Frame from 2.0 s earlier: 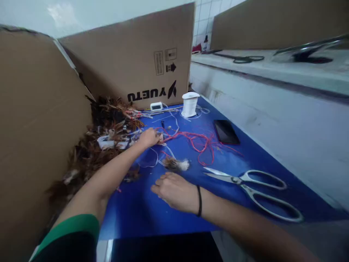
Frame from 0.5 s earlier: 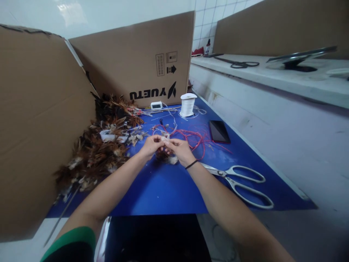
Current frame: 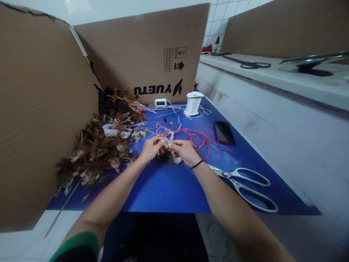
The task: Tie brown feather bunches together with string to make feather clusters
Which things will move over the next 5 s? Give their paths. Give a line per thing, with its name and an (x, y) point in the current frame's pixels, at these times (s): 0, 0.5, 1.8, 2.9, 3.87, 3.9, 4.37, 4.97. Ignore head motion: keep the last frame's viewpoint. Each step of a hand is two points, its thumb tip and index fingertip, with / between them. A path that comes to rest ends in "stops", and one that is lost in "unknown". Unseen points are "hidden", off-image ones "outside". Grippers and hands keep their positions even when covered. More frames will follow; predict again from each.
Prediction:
small tan feather bunch: (166, 143) (166, 145) (166, 142) (168, 141) (165, 138) (165, 138) (152, 132) (152, 133)
left hand: (166, 141)/(165, 143) (165, 142)/(164, 146) (164, 143)/(164, 145) (167, 146)/(167, 150) (162, 144)/(163, 145) (161, 143)/(162, 145) (151, 136)/(152, 138) (150, 136)/(152, 138)
right hand: (168, 145)/(168, 146) (165, 147)/(166, 149) (165, 146)/(165, 143) (166, 146)/(168, 148) (167, 145)/(167, 141) (167, 144)/(167, 141) (177, 136)/(178, 135) (174, 136)/(174, 139)

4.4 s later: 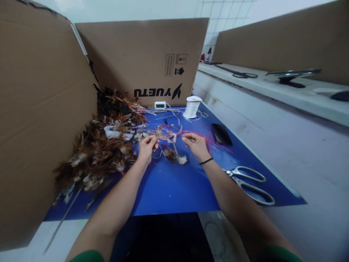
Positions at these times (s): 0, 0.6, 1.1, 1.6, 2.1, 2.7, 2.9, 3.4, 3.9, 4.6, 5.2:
small tan feather bunch: (158, 133) (158, 134) (170, 145) (169, 145) (170, 148) (170, 150) (171, 149) (173, 148) (162, 135) (150, 130) (153, 131)
left hand: (158, 137)/(157, 140) (157, 137)/(157, 140) (169, 146)/(169, 148) (164, 143)/(165, 145) (165, 147)/(166, 146) (167, 148)/(168, 148) (168, 149)/(168, 148) (166, 147)/(169, 147) (162, 140)/(159, 143) (153, 134)/(151, 137) (155, 136)/(154, 138)
right hand: (182, 137)/(182, 137) (177, 138)/(177, 140) (173, 143)/(172, 145) (176, 139)/(175, 139) (172, 144)/(173, 147) (175, 148)/(172, 150) (175, 149)/(173, 151) (174, 140)/(177, 146) (176, 138)/(175, 140) (165, 146)/(163, 146) (168, 140)/(169, 141)

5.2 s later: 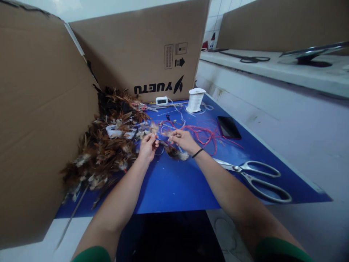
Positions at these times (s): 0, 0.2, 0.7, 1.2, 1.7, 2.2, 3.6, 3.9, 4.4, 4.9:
small tan feather bunch: (154, 129) (157, 130) (168, 134) (168, 134) (169, 135) (168, 134) (150, 127) (154, 128) (164, 130) (167, 133)
left hand: (156, 134)/(155, 136) (159, 135)/(157, 138) (166, 139)/(165, 142) (166, 138)/(165, 142) (166, 139)/(166, 142) (166, 139)/(165, 141) (153, 131)/(152, 134) (156, 133)/(155, 135) (163, 137)/(162, 138) (166, 138)/(165, 140)
right hand: (170, 137)/(171, 138) (172, 134)/(175, 134) (173, 132)/(176, 132) (171, 136)/(173, 136) (172, 137)/(171, 136) (172, 135)/(173, 135) (166, 140)/(167, 141) (167, 138)/(171, 136) stops

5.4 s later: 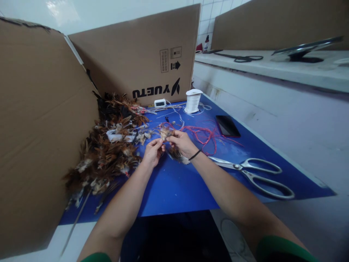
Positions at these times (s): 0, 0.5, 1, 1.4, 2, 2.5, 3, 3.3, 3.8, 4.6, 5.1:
small tan feather bunch: (165, 134) (165, 134) (163, 132) (165, 133) (165, 133) (165, 133) (165, 134) (163, 132) (157, 130) (154, 130) (154, 130)
left hand: (164, 140)/(163, 141) (164, 140)/(164, 141) (162, 139)/(161, 140) (163, 139)/(163, 140) (163, 139)/(163, 140) (163, 139)/(163, 140) (162, 139)/(163, 140) (160, 138)/(161, 139) (157, 137)/(155, 139) (154, 135)/(154, 138) (154, 135)/(154, 138)
right hand: (167, 139)/(169, 139) (167, 138)/(169, 138) (167, 135)/(172, 138) (167, 134)/(171, 138) (167, 135)/(170, 138) (167, 135)/(170, 139) (165, 136)/(170, 140) (173, 127)/(171, 135) (183, 126)/(182, 131) (169, 134)/(167, 134) (169, 125)/(171, 127)

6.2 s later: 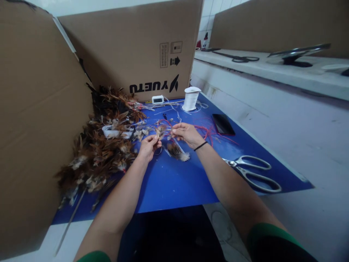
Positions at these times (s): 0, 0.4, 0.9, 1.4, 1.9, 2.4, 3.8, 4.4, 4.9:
small tan feather bunch: (161, 132) (165, 132) (165, 132) (166, 131) (168, 132) (173, 143) (171, 143) (159, 131) (146, 124)
left hand: (160, 135)/(158, 138) (164, 137)/(162, 140) (163, 137)/(162, 138) (164, 137)/(161, 138) (165, 138)/(163, 139) (170, 142)/(169, 145) (169, 141)/(168, 144) (159, 137)/(156, 140) (149, 130)/(147, 134)
right hand: (171, 131)/(174, 129) (173, 129)/(173, 127) (169, 134)/(170, 131) (166, 136)/(166, 136) (172, 129)/(173, 129) (173, 135)/(173, 131) (173, 138)/(169, 137) (173, 130)/(172, 130) (174, 140)/(170, 142)

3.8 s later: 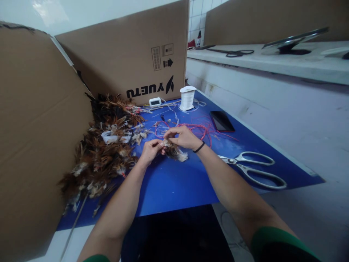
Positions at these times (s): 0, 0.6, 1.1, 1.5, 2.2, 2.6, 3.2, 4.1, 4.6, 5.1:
small tan feather bunch: (167, 144) (155, 133) (142, 128) (140, 126) (144, 129) (146, 129) (148, 129) (151, 130) stops
brown feather bunch with white base: (177, 154) (177, 154) (177, 154) (177, 154) (176, 156) (175, 153) (173, 136) (172, 139) stops
left hand: (166, 143)/(165, 146) (155, 139)/(153, 142) (145, 133)/(144, 137) (145, 133)/(144, 136) (146, 134)/(145, 137) (148, 134)/(147, 137) (150, 134)/(148, 137) (153, 135)/(151, 138) stops
right hand: (170, 140)/(165, 138) (168, 132)/(168, 131) (172, 142)/(168, 143) (179, 142)/(178, 143) (181, 153)/(183, 154) (185, 153)/(184, 154) (178, 136)/(177, 138) (176, 141)/(174, 142) (181, 138)/(179, 139) (179, 144)/(178, 145)

